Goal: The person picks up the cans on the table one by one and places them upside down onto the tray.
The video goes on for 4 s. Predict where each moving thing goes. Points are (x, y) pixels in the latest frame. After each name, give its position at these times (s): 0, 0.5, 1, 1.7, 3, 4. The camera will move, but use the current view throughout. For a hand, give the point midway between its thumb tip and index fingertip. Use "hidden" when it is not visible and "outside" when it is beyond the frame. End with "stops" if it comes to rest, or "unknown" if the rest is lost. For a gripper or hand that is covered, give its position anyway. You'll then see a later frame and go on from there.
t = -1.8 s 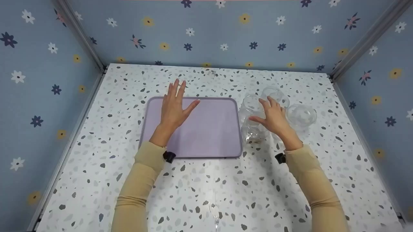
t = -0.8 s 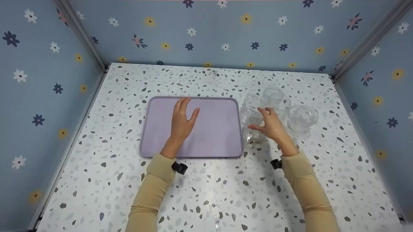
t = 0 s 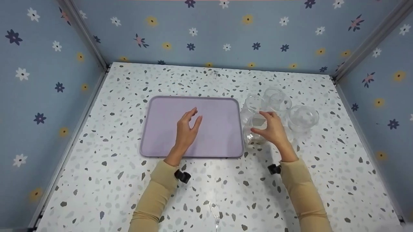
square clear jar with label: (256, 130) (254, 126) (240, 124) (230, 126) (228, 126) (210, 119)
left hand: (195, 109) (199, 112) (205, 116) (210, 120) (211, 119) (201, 111)
right hand: (250, 117) (254, 114) (250, 113) (242, 115) (238, 115) (233, 108)

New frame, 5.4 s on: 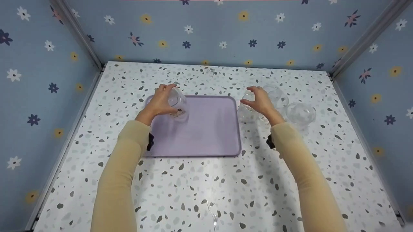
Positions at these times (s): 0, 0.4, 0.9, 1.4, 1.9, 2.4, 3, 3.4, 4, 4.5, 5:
square clear jar with label: (176, 105) (170, 102) (161, 101) (159, 101) stops
short round translucent jar: (249, 106) (249, 106) (249, 106) (249, 106) (250, 107) (249, 108) (249, 107) (248, 101) (242, 94) (238, 90) (232, 92)
left hand: (173, 95) (168, 92) (162, 90) (160, 92) (160, 91) (160, 91) (163, 89) (166, 84) (171, 74) (177, 72) (184, 75)
right hand: (239, 92) (237, 92) (237, 95) (237, 99) (238, 101) (240, 101) (241, 100) (241, 96) (239, 88) (237, 87) (233, 89)

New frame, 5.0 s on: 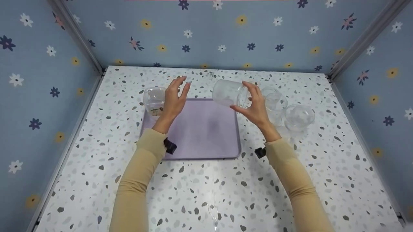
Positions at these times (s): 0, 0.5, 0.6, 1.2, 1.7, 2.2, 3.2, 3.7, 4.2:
short round translucent jar: (231, 94) (226, 100) (225, 102) (219, 111) (217, 114) (216, 115) (204, 115) (201, 112) (195, 110)
left hand: (184, 78) (195, 88) (197, 89) (201, 96) (203, 101) (202, 103) (196, 104) (195, 99) (194, 97)
right hand: (232, 91) (230, 99) (230, 101) (225, 110) (224, 113) (223, 114) (247, 104) (260, 99) (275, 100)

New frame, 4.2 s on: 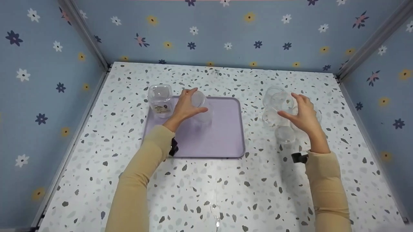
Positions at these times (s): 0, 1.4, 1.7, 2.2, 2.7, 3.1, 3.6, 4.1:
tall clear cylindrical jar: (294, 126) (292, 124) (293, 123) (290, 124) (288, 125) (277, 125) (269, 116) (260, 111)
left hand: (199, 96) (199, 93) (200, 94) (200, 94) (200, 90) (199, 87) (206, 89) (206, 86)
right hand: (281, 100) (292, 108) (292, 108) unknown

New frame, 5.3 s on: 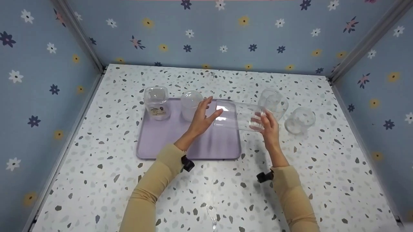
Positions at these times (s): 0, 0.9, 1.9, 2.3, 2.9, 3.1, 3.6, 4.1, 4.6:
tall clear cylindrical jar: (239, 117) (236, 116) (228, 107) (227, 104) (225, 105) (224, 104) stops
left hand: (212, 100) (214, 105) (212, 98) (215, 93) (219, 91) (220, 91) (220, 88) (223, 87) (226, 87)
right hand: (257, 110) (253, 110) (259, 107) (257, 102) (255, 97) (256, 96) (261, 95) (262, 97) (264, 97)

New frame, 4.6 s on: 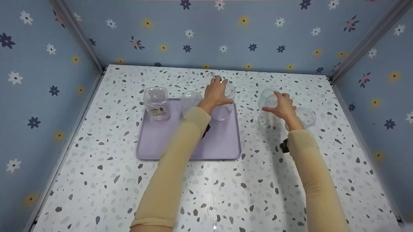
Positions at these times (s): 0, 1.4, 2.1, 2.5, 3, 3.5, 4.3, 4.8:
medium clear cylindrical jar: (271, 110) (270, 112) (260, 112) (256, 113) (253, 115) (248, 116) (242, 119) (237, 119)
left hand: (225, 87) (226, 81) (223, 81) (222, 85) (224, 98) (225, 111) (224, 118) (221, 118)
right hand: (264, 97) (266, 98) (259, 98) (257, 100) (259, 102) (259, 105) (254, 109) (249, 108)

